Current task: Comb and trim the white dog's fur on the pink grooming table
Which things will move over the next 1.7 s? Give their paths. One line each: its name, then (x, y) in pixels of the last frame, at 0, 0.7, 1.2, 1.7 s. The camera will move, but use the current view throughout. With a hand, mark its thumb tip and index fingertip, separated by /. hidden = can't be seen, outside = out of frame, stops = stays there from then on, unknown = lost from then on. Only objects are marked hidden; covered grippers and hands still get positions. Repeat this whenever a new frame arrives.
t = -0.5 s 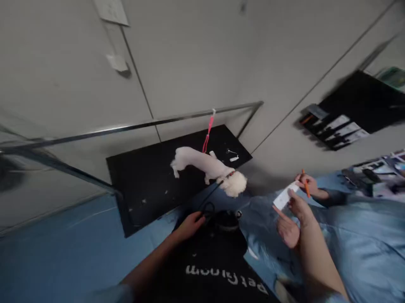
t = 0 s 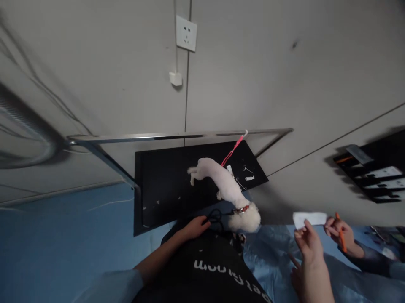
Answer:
white paper slip: (309, 220) (212, 106) (218, 109) (292, 196)
left hand: (210, 222)/(206, 227) (188, 209)/(185, 214) (188, 206)/(184, 212) (177, 177)/(179, 184)
right hand: (296, 206)/(301, 215) (204, 109)/(209, 111) (213, 113)/(216, 114) (287, 202)/(294, 203)

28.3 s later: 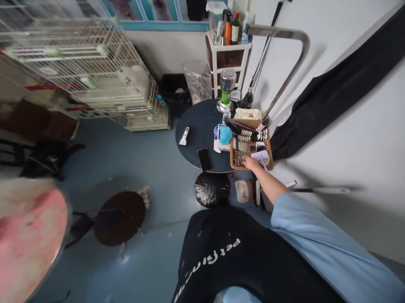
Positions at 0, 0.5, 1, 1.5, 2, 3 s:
right hand: (244, 161)/(245, 160) (241, 133)/(242, 127) (245, 131)/(245, 124) (242, 130)/(241, 128) unknown

